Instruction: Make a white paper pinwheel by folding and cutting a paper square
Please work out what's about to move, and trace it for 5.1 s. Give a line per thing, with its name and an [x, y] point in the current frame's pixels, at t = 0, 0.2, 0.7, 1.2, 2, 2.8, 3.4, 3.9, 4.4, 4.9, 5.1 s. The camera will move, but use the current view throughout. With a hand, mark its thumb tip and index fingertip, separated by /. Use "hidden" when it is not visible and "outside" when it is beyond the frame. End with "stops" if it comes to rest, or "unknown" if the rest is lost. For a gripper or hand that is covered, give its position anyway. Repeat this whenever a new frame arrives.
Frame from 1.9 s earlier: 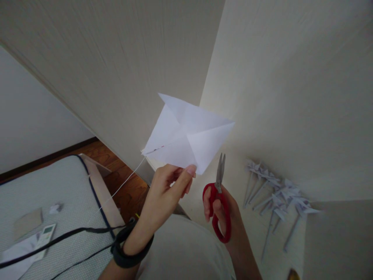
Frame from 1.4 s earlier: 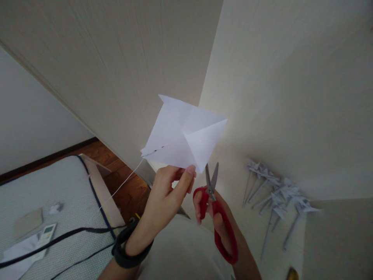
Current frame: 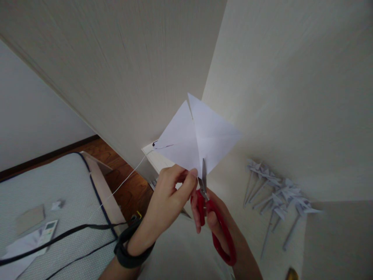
white paper square: [197, 137] [195, 138] [196, 139] [198, 139] [196, 140] [192, 141] [205, 152] stops
left hand: [195, 169]/[191, 191] [195, 169]/[190, 196] [195, 170]/[189, 196] [196, 170]/[189, 195] [195, 171]/[189, 192] [195, 171]/[190, 191] [195, 174]/[190, 194] [197, 173]/[190, 198] stops
right hand: [204, 203]/[195, 211] [210, 211]/[195, 215] [211, 210]/[196, 217] [210, 211]/[195, 217] [204, 211]/[199, 220] [202, 213]/[200, 220] [208, 214]/[200, 221] [209, 210]/[199, 220] stops

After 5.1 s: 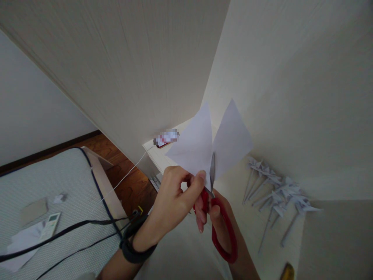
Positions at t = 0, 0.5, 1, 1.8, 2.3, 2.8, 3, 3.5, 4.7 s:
white paper square: [211, 149] [207, 149] [205, 151] [206, 152] [208, 154] [204, 156] [204, 156] [203, 156] [187, 149]
red-handled scissors: [213, 201] [212, 202] [210, 204] [211, 204] [212, 205] [211, 206] [211, 208] [210, 209] [208, 212]
left hand: [201, 172]/[195, 196] [200, 172]/[195, 187] [197, 169]/[193, 181] [197, 170]/[194, 178] [199, 173]/[193, 182] [197, 168]/[191, 179] [197, 170]/[193, 176] [195, 170]/[190, 172] [179, 160]/[179, 166]
right hand: [214, 206]/[201, 215] [212, 209]/[201, 214] [211, 212]/[202, 221] [209, 211]/[201, 221] [212, 210]/[200, 220] [208, 216]/[201, 225] [211, 217]/[202, 229] [206, 217]/[198, 227] [196, 217]/[205, 217]

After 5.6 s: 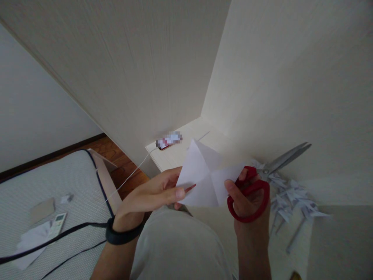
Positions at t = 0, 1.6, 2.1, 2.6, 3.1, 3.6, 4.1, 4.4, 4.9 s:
white paper square: [209, 177] [197, 140] [201, 144] [202, 145] [200, 145] [203, 145] [202, 145] [198, 144] [196, 145]
red-handled scissors: [261, 177] [206, 214] [205, 212] stops
left hand: [194, 195]/[198, 194] [189, 167]/[183, 188] [192, 171]/[185, 192] [192, 172]/[185, 193] [191, 171]/[184, 192] [192, 172]/[185, 192] [192, 171]/[186, 191] [191, 173]/[186, 191] [189, 174]/[188, 190]
right hand: [225, 180]/[238, 182] [206, 227]/[192, 224] [204, 223]/[192, 227] [209, 220]/[189, 225] [211, 219]/[192, 229] [208, 215]/[193, 227] [207, 215]/[191, 227] [206, 216]/[191, 222] [205, 220]/[192, 226]

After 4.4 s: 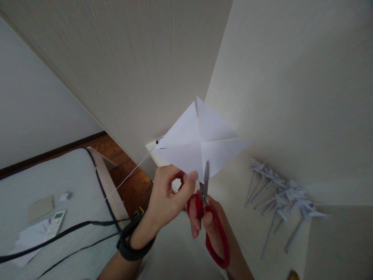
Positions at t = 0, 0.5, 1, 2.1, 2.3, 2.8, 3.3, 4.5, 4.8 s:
white paper square: [200, 142] [198, 143] [201, 144] [205, 148] [207, 149] [206, 149] [200, 151] [192, 156] [193, 155]
left hand: [193, 172]/[187, 190] [191, 173]/[189, 188] [191, 174]/[190, 189] [198, 178]/[195, 201] [200, 179]/[196, 201] [197, 179]/[194, 198] [189, 175]/[192, 184] [186, 169]/[184, 171] [185, 169]/[186, 164]
right hand: [209, 214]/[193, 220] [208, 217]/[193, 224] [205, 219]/[195, 226] [207, 214]/[193, 216] [210, 213]/[195, 217] [207, 214]/[197, 217] [206, 218]/[195, 221] [197, 220]/[193, 224] [196, 218]/[195, 225]

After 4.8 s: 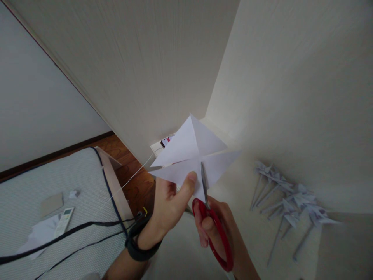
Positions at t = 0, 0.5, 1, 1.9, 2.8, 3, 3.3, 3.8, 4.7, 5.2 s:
white paper square: [198, 156] [198, 157] [198, 157] [199, 158] [199, 158] [199, 159] [199, 159] [199, 159] [190, 160] [195, 162]
red-handled scissors: [208, 209] [208, 209] [209, 209] [208, 208] [207, 208] [207, 209] [207, 208] [207, 208] [203, 213] [240, 183]
left hand: [190, 170]/[191, 165] [191, 171]/[192, 167] [191, 171]/[189, 169] [192, 173]/[193, 170] [194, 172]/[187, 174] [194, 172]/[190, 169] [193, 172]/[194, 171] [193, 172]/[190, 169] [185, 165]/[185, 162] [190, 168]/[189, 165]
right hand: [202, 220]/[199, 226] [201, 218]/[200, 226] [199, 218]/[199, 226] [205, 220]/[200, 222] [198, 217]/[197, 224] [198, 216]/[196, 225] [196, 215]/[196, 225] [196, 213]/[196, 224] [187, 217]/[198, 224] [227, 187]/[223, 189]

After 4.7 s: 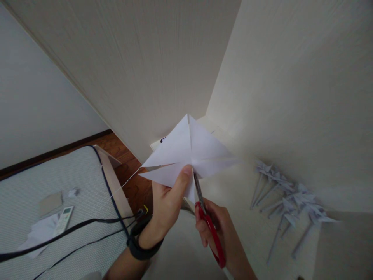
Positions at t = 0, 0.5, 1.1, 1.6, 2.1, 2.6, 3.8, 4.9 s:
white paper square: [191, 159] [196, 162] [211, 176] [209, 189] [206, 187] [212, 195] [217, 208] [218, 206]
red-handled scissors: [205, 214] [243, 183] [271, 177] [261, 178] [295, 189] [280, 185] [264, 188] [258, 182]
left hand: [186, 165]/[186, 162] [191, 167]/[190, 165] [200, 168]/[203, 161] [210, 179]/[207, 178] [208, 172]/[203, 170] [213, 176]/[209, 166] [222, 184]/[223, 189] [221, 187]/[223, 196]
right hand: [188, 217]/[198, 224] [229, 188]/[225, 189] [236, 182]/[251, 181] [233, 181]/[243, 182] [246, 182]/[262, 186] [237, 182]/[251, 184] [230, 186]/[243, 190] [223, 189]/[239, 188]

